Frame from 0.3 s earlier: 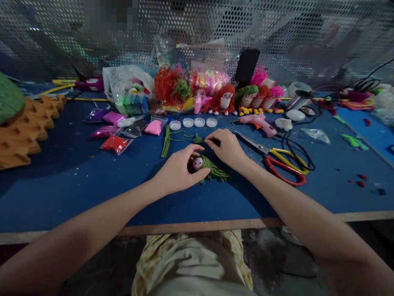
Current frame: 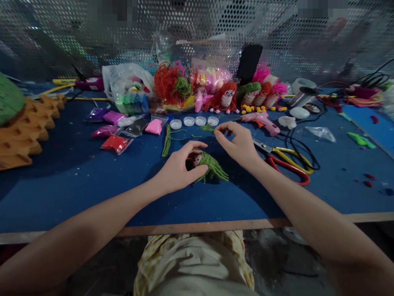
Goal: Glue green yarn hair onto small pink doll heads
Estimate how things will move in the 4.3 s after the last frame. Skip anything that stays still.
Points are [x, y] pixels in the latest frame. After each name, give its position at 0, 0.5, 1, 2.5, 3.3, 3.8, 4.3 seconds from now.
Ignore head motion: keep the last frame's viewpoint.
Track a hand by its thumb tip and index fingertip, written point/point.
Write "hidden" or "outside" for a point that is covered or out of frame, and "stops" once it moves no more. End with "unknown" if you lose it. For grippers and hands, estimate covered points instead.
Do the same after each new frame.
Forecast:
small pink doll head with green yarn hair: [206, 164] [206, 163] [204, 160] [204, 160] [202, 157] [210, 171] [210, 173]
pink hot glue gun: [261, 121] [259, 119] [257, 117] [253, 129] [278, 116] [247, 121] hidden
small tuft of green yarn: [208, 128] [208, 143] [208, 143] [208, 143] [208, 143] [208, 143] [204, 141]
left hand: [207, 166]/[207, 149] [210, 163]/[204, 148] [204, 161]/[202, 151] [204, 159]/[200, 150] [201, 157]/[198, 150] [213, 175]/[210, 164] [213, 175]/[209, 164]
right hand: [217, 132]/[215, 135] [237, 118]/[235, 116] [257, 122]/[264, 122] [245, 136]/[247, 125] [250, 129]/[262, 110] [248, 121]/[251, 120] [206, 140]/[207, 142]

